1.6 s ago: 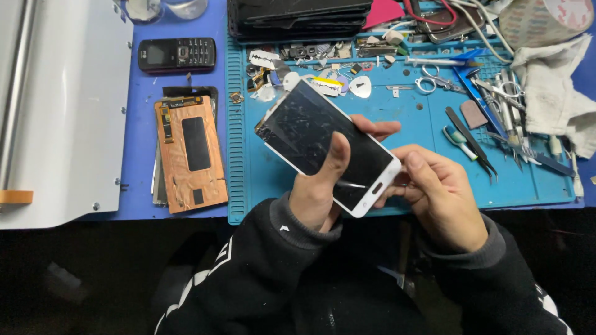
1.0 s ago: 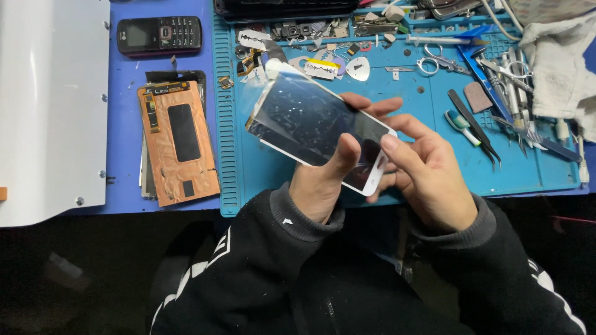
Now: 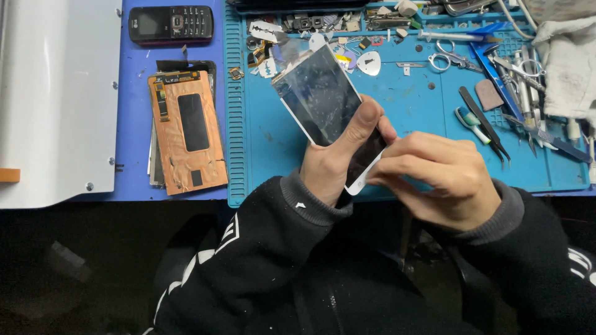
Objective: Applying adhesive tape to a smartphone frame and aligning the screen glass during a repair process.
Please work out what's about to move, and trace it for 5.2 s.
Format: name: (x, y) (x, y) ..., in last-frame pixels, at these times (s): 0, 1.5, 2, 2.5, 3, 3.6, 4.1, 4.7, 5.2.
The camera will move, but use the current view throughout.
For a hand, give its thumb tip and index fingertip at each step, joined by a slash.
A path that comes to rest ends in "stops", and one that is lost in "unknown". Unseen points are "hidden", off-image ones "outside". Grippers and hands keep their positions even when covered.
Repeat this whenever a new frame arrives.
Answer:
white-framed smartphone screen: (333, 117) (325, 119) (334, 122) (331, 124) (325, 121) (324, 116) (332, 116) (348, 119) (428, 81)
left hand: (371, 113)/(380, 112) (341, 102)/(367, 103) (351, 107)/(379, 108) (333, 100)/(373, 110) (327, 96)/(363, 105) (351, 97)/(367, 97) (362, 105)/(373, 92) (383, 116)/(403, 107) (371, 106)/(386, 90)
right hand: (380, 180)/(373, 173) (380, 184)/(383, 169) (385, 186)/(399, 178) (372, 197)/(387, 187) (367, 218)/(373, 210) (394, 164)/(409, 167) (388, 161)/(399, 157) (385, 153)/(382, 136) (435, 119)/(435, 114)

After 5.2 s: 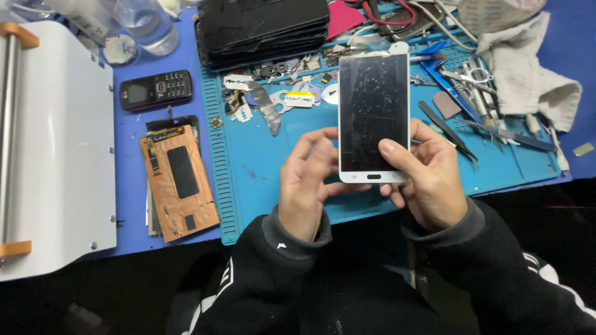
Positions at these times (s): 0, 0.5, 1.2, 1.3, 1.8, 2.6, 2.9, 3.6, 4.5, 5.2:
white-framed smartphone screen: (373, 118) (377, 129) (377, 134) (374, 136) (377, 142) (363, 155) (377, 174) (372, 185) (372, 189) (375, 183)
left hand: (322, 150)/(340, 131) (353, 160)/(360, 168) (351, 150)/(359, 155) (364, 158)/(360, 150) (342, 144)/(357, 155) (344, 141)/(352, 133) (360, 157)/(368, 139) (361, 138)/(356, 156) (342, 132)/(338, 133) (349, 133)/(337, 113)
right hand: (387, 149)/(388, 144) (397, 154)/(397, 153) (394, 158)/(394, 153) (393, 161)/(393, 156) (396, 164)/(390, 155) (384, 180)/(385, 177) (389, 163)/(375, 146) (372, 164)/(367, 155) (367, 166)/(371, 169) (367, 162)/(373, 167)

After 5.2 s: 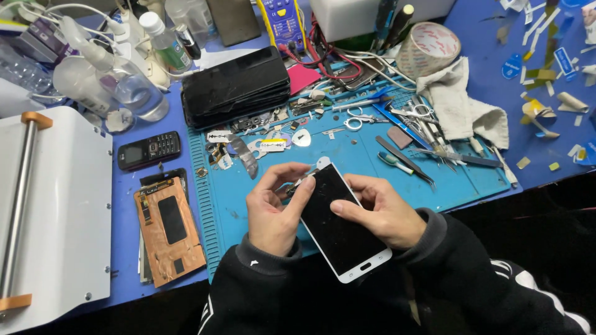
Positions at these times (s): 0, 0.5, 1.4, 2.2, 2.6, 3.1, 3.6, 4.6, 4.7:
white-framed smartphone screen: (340, 221) (337, 220) (335, 223) (333, 212) (331, 220) (327, 217) (327, 216) (326, 220) (326, 221)
left hand: (312, 180)/(301, 164) (313, 183)/(299, 163) (318, 187)/(311, 175) (309, 188)/(288, 164) (314, 187)/(304, 170) (305, 188)/(304, 181) (304, 188)/(302, 170) (304, 190)/(301, 176) (306, 190)/(303, 178)
right hand: (329, 204)/(336, 207) (329, 202)/(337, 207) (327, 204)/(334, 208) (329, 193)/(334, 198) (325, 205)/(331, 209) (326, 212)/(323, 207) stops

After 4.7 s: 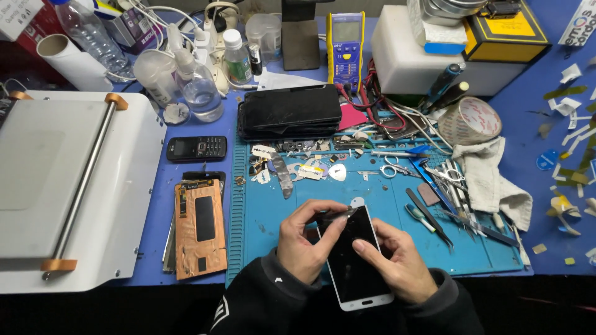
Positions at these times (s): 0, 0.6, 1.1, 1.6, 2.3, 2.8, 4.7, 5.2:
left hand: (344, 224)/(344, 212) (343, 227)/(344, 212) (347, 236)/(352, 219) (349, 241)/(352, 218) (350, 245)/(321, 181) (347, 248)/(346, 212) stops
right hand: (357, 247)/(350, 238) (352, 245)/(352, 243) (360, 253)/(354, 243) (359, 253)/(354, 247) (364, 245)/(359, 235) (389, 237)/(379, 234) unknown

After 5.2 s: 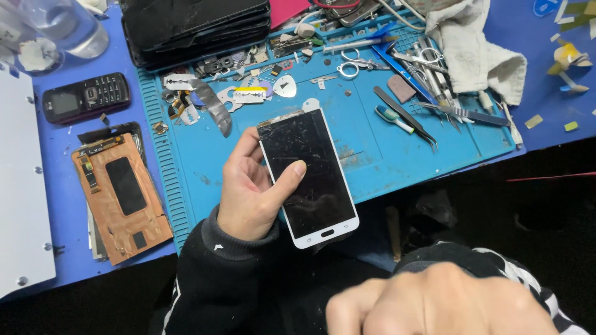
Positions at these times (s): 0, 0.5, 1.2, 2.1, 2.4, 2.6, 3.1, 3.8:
white-framed smartphone screen: (308, 177) (302, 171) (303, 172) (308, 178) (305, 180) (306, 184) (312, 191) (314, 194)
small silver scissors: (362, 63) (362, 63) (355, 69) (366, 140) (371, 149) (369, 146) (371, 128) (347, 131)
left hand: (298, 172)/(284, 131) (293, 166)/(279, 126) (296, 165)/(282, 131) (295, 170)/(283, 121) (293, 172)/(272, 108) (298, 176)/(277, 107) (303, 181)/(294, 125) (305, 185)/(300, 128)
right hand: (451, 302)/(456, 318) outside/(595, 3) (368, 70)/(348, 41) (392, 165)/(368, 140) (399, 164)/(379, 131) (399, 152)/(384, 129) (396, 136)/(380, 124) (370, 136)/(346, 115)

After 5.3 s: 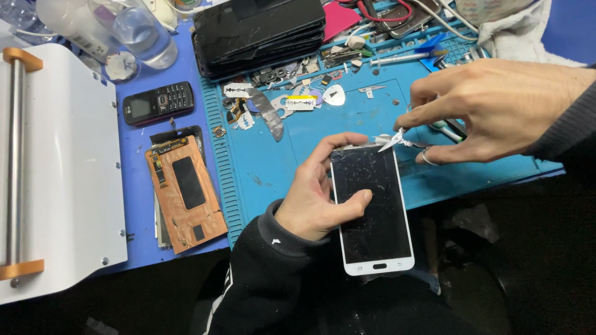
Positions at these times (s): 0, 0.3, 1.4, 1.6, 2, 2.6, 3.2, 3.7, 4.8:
small silver scissors: (406, 140) (421, 123) (393, 150) (393, 149) (397, 141) (407, 141) (390, 148) (388, 143) (397, 135)
left hand: (364, 199)/(363, 140) (362, 199)/(361, 140) (366, 201)/(369, 142) (366, 199)/(368, 141) (367, 201)/(370, 141) (364, 201)/(367, 137) (366, 201)/(370, 140) (369, 204)/(375, 141) (368, 203)/(374, 134)
right hand: (433, 150)/(406, 124) (445, 141)/(419, 101) (416, 161)/(395, 137) (415, 157)/(395, 136) (422, 151)/(404, 143) (430, 155)/(410, 126) (413, 161)/(386, 136) (418, 160)/(385, 143) (426, 156)/(397, 125)

